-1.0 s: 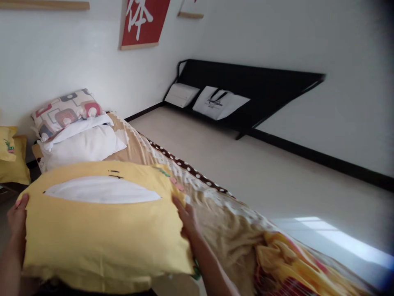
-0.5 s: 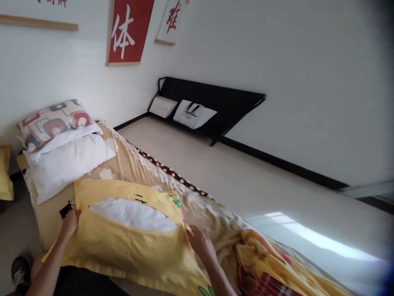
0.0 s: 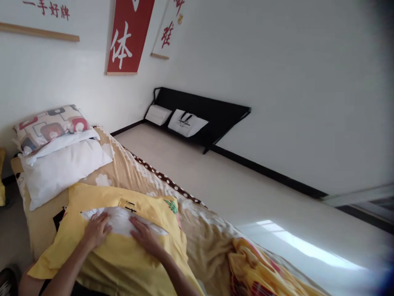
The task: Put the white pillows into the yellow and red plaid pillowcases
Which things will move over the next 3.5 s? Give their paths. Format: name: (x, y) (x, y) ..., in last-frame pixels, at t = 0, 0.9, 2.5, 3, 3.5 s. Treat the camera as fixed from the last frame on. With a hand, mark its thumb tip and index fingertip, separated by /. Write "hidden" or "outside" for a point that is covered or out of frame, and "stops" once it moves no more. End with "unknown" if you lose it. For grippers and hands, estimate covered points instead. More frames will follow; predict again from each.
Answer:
pillow in yellow rabbit pillowcase: (118, 238) (123, 239) (135, 237) (150, 217) (118, 230)
left hand: (109, 227)/(111, 222) (77, 204)/(88, 200) (52, 191)/(56, 187) (66, 174)/(64, 172) (47, 243)/(46, 245)
right hand: (135, 229)/(133, 221) (182, 227)/(166, 213) (195, 231)/(191, 230) (232, 215)/(228, 219) unknown

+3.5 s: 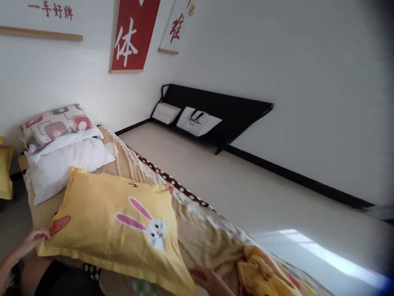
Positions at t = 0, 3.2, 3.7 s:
pillow in yellow rabbit pillowcase: (117, 226) (123, 243) (118, 239)
left hand: (48, 234)/(47, 236) (80, 195)/(80, 186) (101, 195)/(99, 185)

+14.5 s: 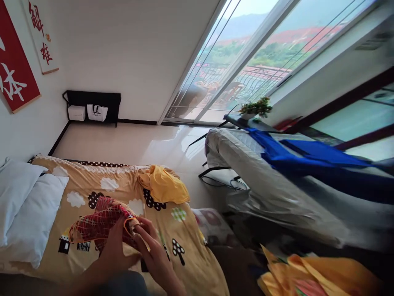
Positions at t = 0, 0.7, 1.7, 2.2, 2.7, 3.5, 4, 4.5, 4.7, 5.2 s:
red plaid pillowcase with puppy print: (105, 222) (127, 231) (133, 215) (107, 247) (120, 206) (117, 206) (115, 200) (112, 204) stops
left hand: (135, 252)/(127, 218) (104, 206)/(110, 208) (51, 207)/(55, 205) (57, 238)/(57, 240) (78, 185)/(76, 187) (88, 197)/(85, 191) stops
right hand: (138, 233)/(129, 226) (145, 225)/(137, 217) (194, 218)/(183, 210) unknown

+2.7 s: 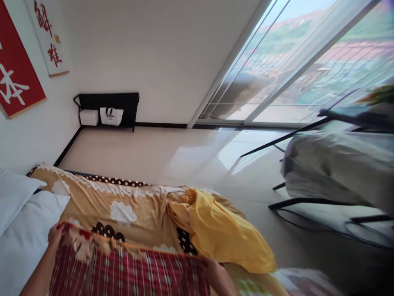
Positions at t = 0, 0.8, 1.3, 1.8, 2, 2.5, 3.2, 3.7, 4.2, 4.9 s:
red plaid pillowcase with puppy print: (129, 270) (127, 250) (124, 240) (121, 245) (121, 243) (122, 245) (125, 243) (127, 245) (130, 252) (128, 259)
left hand: (65, 217)/(65, 218) (87, 227)/(84, 217) (88, 227)/(84, 217) (87, 228)/(85, 217) (87, 227)/(84, 217) (88, 224)/(85, 215) (76, 255)/(73, 242) (109, 233)/(107, 222) (107, 235)/(105, 225) (106, 235)/(106, 224)
right hand: (201, 245)/(198, 245) (154, 256)/(160, 245) (108, 221)/(113, 211) (151, 233)/(153, 224) (150, 243)/(155, 233) (136, 284)/(136, 266) (143, 291)/(146, 274) (151, 247)/(152, 237) (108, 233)/(107, 222) (121, 292)/(119, 273)

